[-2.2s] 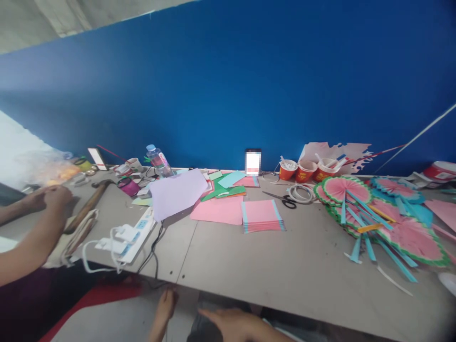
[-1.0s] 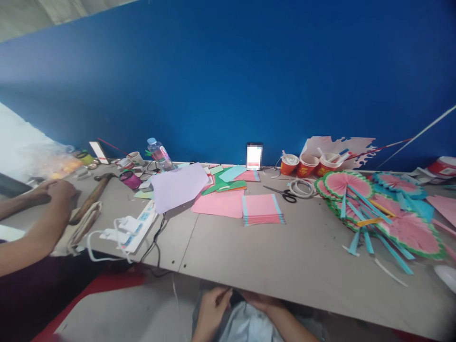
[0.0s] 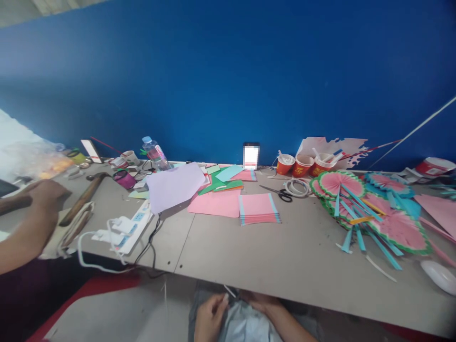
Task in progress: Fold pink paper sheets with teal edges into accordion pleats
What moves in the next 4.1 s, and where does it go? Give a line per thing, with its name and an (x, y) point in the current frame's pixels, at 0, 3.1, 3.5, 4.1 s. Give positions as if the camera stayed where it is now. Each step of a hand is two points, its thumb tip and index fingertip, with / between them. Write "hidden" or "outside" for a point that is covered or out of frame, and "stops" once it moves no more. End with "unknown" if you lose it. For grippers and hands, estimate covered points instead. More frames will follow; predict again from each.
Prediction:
smartphone in a shiny patterned case: hidden (170, 310) (156, 267) (170, 238)
white charging cable: (229, 292) hidden (131, 321) hidden
right hand: (247, 276)/(239, 276) (179, 321)/(186, 269) (171, 233)/(166, 231) (171, 215)/(173, 215)

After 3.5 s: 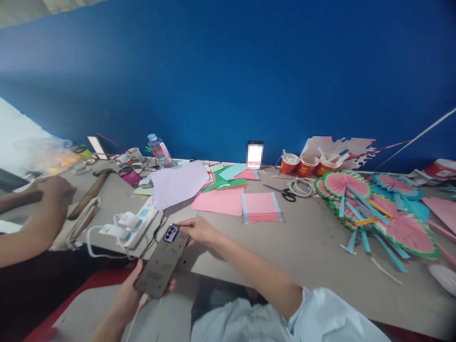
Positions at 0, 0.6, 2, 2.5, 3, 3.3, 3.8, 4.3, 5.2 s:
pink paper sheet with teal edges: (263, 208) (263, 208) (263, 208) (263, 203) (265, 202) (266, 200) (268, 191) (270, 185) (270, 185)
smartphone in a shiny patterned case: (162, 261) (175, 234) (162, 224) stops
lavender paper sheet: (179, 184) (179, 184) (179, 184) (179, 184) (179, 180) (179, 179) (183, 152) (205, 211) (223, 204)
white charging cable: (138, 312) hidden (143, 259) stops
stack of green and orange paper pieces: (227, 183) (227, 183) (227, 183) (227, 183) (227, 183) (227, 183) (227, 183) (223, 174) (222, 171)
left hand: (143, 256)/(165, 265) (185, 233)/(169, 228) (153, 261)/(136, 258) (261, 219)/(261, 210) (203, 186)/(198, 170) (191, 187)/(196, 175) (173, 156)/(166, 151) (190, 194)/(185, 190) (212, 191)/(210, 190)
right hand: (176, 228)/(172, 227) (177, 211)/(178, 211) (283, 220)/(277, 217) (278, 215)/(274, 210) (281, 210)/(278, 210) (280, 209)/(277, 209) (272, 210)/(267, 203) (233, 187)/(228, 175) (232, 169)/(230, 170)

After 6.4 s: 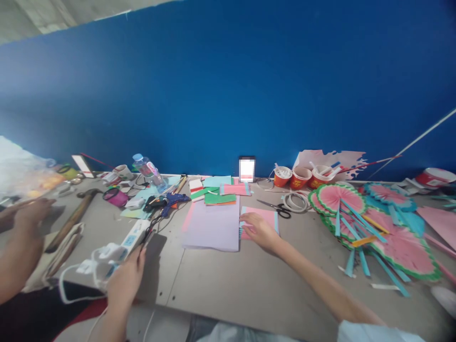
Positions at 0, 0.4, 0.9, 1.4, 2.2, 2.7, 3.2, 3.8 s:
pink paper sheet with teal edges: (259, 222) (257, 228) (259, 229) (272, 227) (269, 217) (272, 219) (261, 183) (259, 207)
smartphone in a shiny patterned case: (141, 244) (140, 247) (150, 254) (149, 258) stops
left hand: (144, 251)/(140, 247) (132, 249)/(133, 249) (159, 258)/(154, 252) (219, 246)/(225, 238) (259, 231)/(259, 230) (253, 216)/(254, 214) (260, 191)/(251, 198) (254, 202)/(259, 207)
right hand: (244, 227)/(239, 222) (266, 227)/(262, 221) (264, 245)/(261, 225) (278, 239)/(275, 239) (283, 231)/(279, 232) (286, 222)/(281, 225) (262, 206)/(257, 209) (266, 197)/(264, 187)

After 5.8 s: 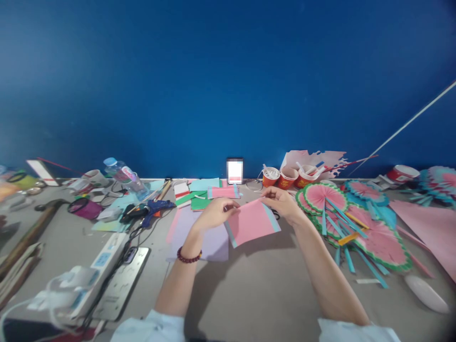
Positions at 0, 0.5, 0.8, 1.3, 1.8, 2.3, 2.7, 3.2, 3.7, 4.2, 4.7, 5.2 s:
pink paper sheet with teal edges: (252, 221) (249, 227) (250, 230) (247, 228) (250, 227) (244, 227) (244, 221) (249, 214) (252, 217) (250, 249) (246, 257) (248, 239)
left hand: (238, 209)/(241, 212) (240, 212)/(241, 214) (242, 214)/(243, 214) (235, 215)/(238, 210) (234, 215)/(237, 212) (244, 213)/(244, 215) (243, 207)/(244, 206) (248, 206)/(250, 205) (253, 208)/(254, 206) (253, 221)/(252, 223) (254, 231)/(253, 232) (252, 221)/(253, 224)
right hand: (260, 200)/(262, 198) (251, 208)/(251, 210) (251, 208)/(252, 211) (259, 208)/(254, 206) (261, 205)/(256, 206) (255, 203)/(252, 204) (255, 200)/(252, 196) (256, 205)/(254, 195) (260, 207)/(257, 205) (255, 223)/(249, 217) (257, 233)/(252, 230) (257, 228)/(255, 219)

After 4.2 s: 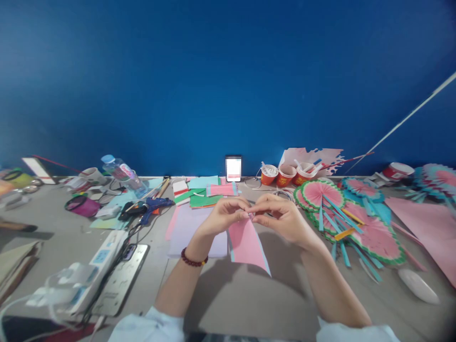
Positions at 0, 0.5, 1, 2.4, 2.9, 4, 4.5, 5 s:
pink paper sheet with teal edges: (247, 242) (243, 250) (246, 233) (250, 206) (244, 212) (243, 208) (244, 208) (234, 217)
left hand: (250, 215)/(249, 218) (251, 224)/(251, 226) (249, 215)/(250, 218) (227, 198)/(229, 189) (238, 206)/(243, 193) (240, 211)/(245, 209) (242, 212)/(246, 207) (226, 199)/(225, 195)
right hand: (253, 218)/(247, 211) (254, 227)/(249, 224) (254, 222)/(253, 214) (276, 187)/(276, 186) (251, 205)/(241, 197) (243, 209)/(236, 208) (247, 208)/(240, 207) (253, 206)/(246, 199)

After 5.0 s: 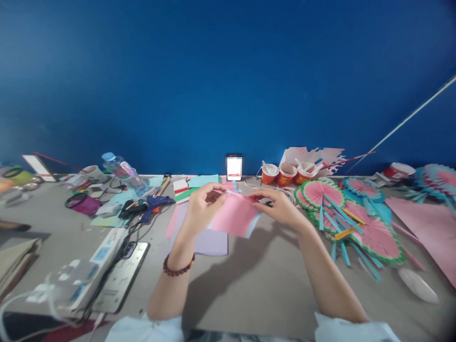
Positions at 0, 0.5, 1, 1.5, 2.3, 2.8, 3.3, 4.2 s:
pink paper sheet with teal edges: (235, 215) (236, 214) (235, 214) (234, 218) (256, 217) (253, 231) (251, 219) (248, 222)
left hand: (227, 196)/(226, 193) (227, 189)/(222, 191) (222, 189)/(216, 191) (224, 192)/(220, 193) (249, 234)/(262, 228) (232, 244)/(248, 238) (232, 235)/(237, 235) (239, 237)/(241, 240)
right hand: (254, 204)/(247, 197) (256, 210)/(249, 204) (258, 205)/(256, 200) (258, 214)/(254, 209) (261, 232)/(261, 220) (275, 233)/(263, 227) (273, 230)/(267, 231) (267, 234)/(262, 236)

